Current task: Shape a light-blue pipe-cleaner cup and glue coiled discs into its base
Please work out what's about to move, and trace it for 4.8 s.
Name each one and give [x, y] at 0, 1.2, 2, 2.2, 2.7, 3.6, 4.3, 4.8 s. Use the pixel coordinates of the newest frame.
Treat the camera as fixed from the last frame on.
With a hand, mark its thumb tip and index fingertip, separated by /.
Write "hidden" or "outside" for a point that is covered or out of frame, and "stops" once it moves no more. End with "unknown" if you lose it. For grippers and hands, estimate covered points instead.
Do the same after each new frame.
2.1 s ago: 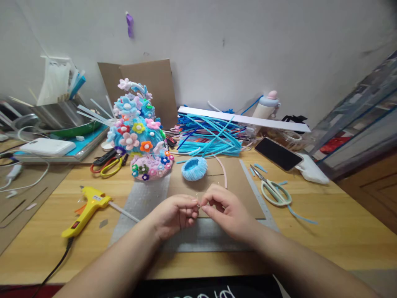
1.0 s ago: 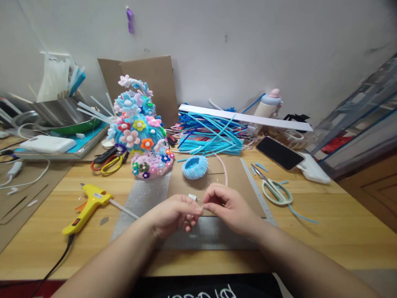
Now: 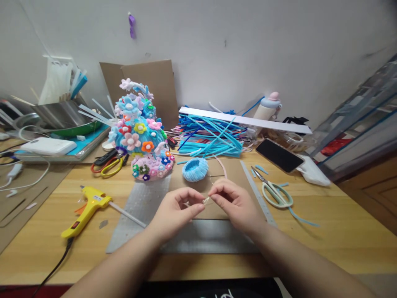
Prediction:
left hand: [207, 206]/[203, 202] [202, 209]/[205, 208] [206, 206]/[200, 212] [204, 203]/[204, 210] [207, 205]/[202, 214] [210, 209]/[201, 218] [208, 214]/[209, 207] [203, 212]/[208, 211]
right hand: [211, 194]/[210, 198] [212, 201]/[210, 195] [204, 205]/[207, 205] [205, 205]/[208, 206] [204, 206]/[207, 207] [205, 203]/[210, 206] [212, 200]/[213, 204] [211, 203]/[213, 206]

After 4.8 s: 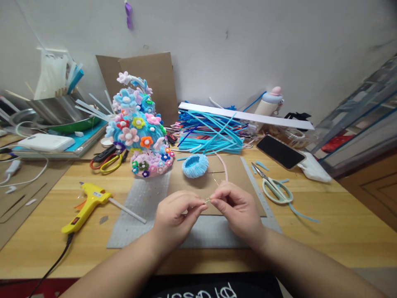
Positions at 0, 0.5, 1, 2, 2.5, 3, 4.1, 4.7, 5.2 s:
thin wire string light with small white battery box: [208, 199] [207, 201] [206, 200] [207, 202] [207, 204] [203, 197] [201, 195] [202, 198] [207, 202]
left hand: [203, 208]/[207, 207] [203, 208]/[205, 212] [210, 206]/[205, 205] [208, 207]/[204, 207] [211, 208]/[208, 209] [204, 196]/[200, 198] [202, 192]/[196, 192] [204, 194]/[199, 195] [203, 201]/[205, 203]
right hand: [211, 199]/[212, 202] [210, 197]/[213, 201] [209, 198]/[212, 204] [211, 200]/[209, 204] [209, 206]/[210, 209] [212, 205]/[202, 201] [205, 197]/[203, 195] [204, 199]/[207, 210] [209, 203]/[211, 211]

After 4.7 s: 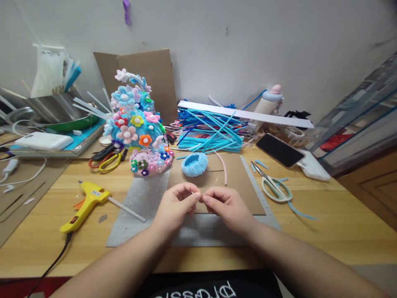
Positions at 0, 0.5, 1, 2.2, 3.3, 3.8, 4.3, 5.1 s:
left hand: [204, 193]/[199, 194] [202, 199]/[204, 201] [200, 198]/[202, 204] [205, 197]/[202, 197] [203, 191]/[204, 193] [203, 193]/[199, 202] [209, 216]/[200, 222] [207, 205]/[205, 202]
right hand: [203, 198]/[207, 208] [209, 202]/[211, 209] [208, 202]/[211, 209] [204, 197]/[207, 207] [203, 201]/[201, 200] [209, 198]/[205, 201] [205, 208]/[200, 203] [215, 198]/[211, 199]

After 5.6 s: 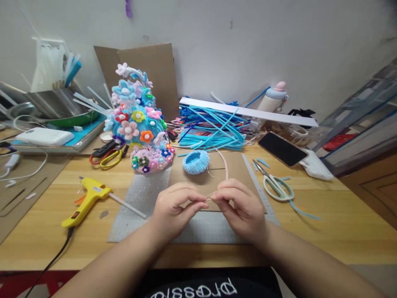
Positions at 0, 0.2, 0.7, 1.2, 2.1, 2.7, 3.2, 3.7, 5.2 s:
thin wire string light with small white battery box: [208, 199] [208, 199] [207, 195] [206, 197] [202, 198] [201, 197] [201, 198] [208, 198] [207, 208]
left hand: [206, 206]/[207, 202] [206, 204]/[207, 202] [203, 198]/[204, 197] [210, 202]/[204, 200] [205, 200]/[201, 208] [208, 205]/[200, 215] [208, 207]/[199, 215] [205, 206]/[208, 205] [210, 213]/[203, 212]
right hand: [217, 199]/[212, 200] [216, 199]/[212, 200] [214, 194]/[211, 194] [208, 194]/[211, 198] [205, 201]/[208, 202] [208, 200]/[207, 199] [210, 199]/[205, 201] [217, 197]/[212, 197] [210, 206]/[208, 209]

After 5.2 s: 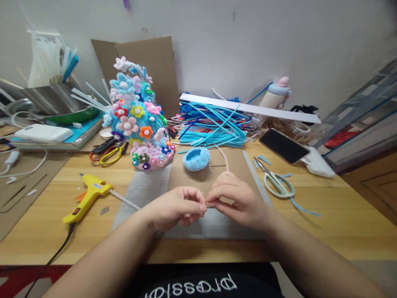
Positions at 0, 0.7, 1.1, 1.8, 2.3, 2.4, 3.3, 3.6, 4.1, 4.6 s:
thin wire string light with small white battery box: [207, 204] [207, 205] [207, 204] [204, 195] [203, 193] [203, 193] [206, 192] [207, 195] [207, 197] [199, 193]
left hand: [210, 209]/[203, 209] [212, 207]/[204, 206] [211, 206]/[203, 207] [207, 194]/[198, 197] [205, 192]/[197, 196] [206, 192]/[198, 197] [209, 194]/[204, 194] [208, 196]/[206, 194] [208, 198]/[207, 197] [201, 183]/[195, 187]
right hand: [211, 203]/[209, 205] [211, 199]/[210, 204] [210, 199]/[210, 204] [213, 200]/[204, 197] [212, 198]/[202, 193] [212, 199]/[203, 194] [206, 197]/[208, 205] [207, 200]/[213, 208] [208, 201]/[215, 210] [207, 195]/[205, 200]

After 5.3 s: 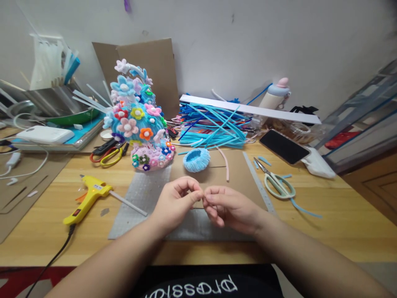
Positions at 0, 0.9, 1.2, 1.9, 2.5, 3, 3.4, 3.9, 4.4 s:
left hand: [206, 192]/[200, 195] [207, 196]/[205, 196] [206, 195]/[203, 198] [202, 185]/[200, 188] [205, 187]/[203, 191] [207, 191]/[206, 193] [202, 185]/[204, 190] [204, 187]/[205, 192] [204, 187]/[205, 191]
right hand: [204, 197]/[206, 206] [209, 200]/[212, 211] [207, 201]/[213, 212] [203, 195]/[204, 201] [203, 193]/[205, 199] [204, 191]/[207, 200] [205, 194]/[206, 195] [208, 196]/[206, 199] [208, 193]/[208, 195]

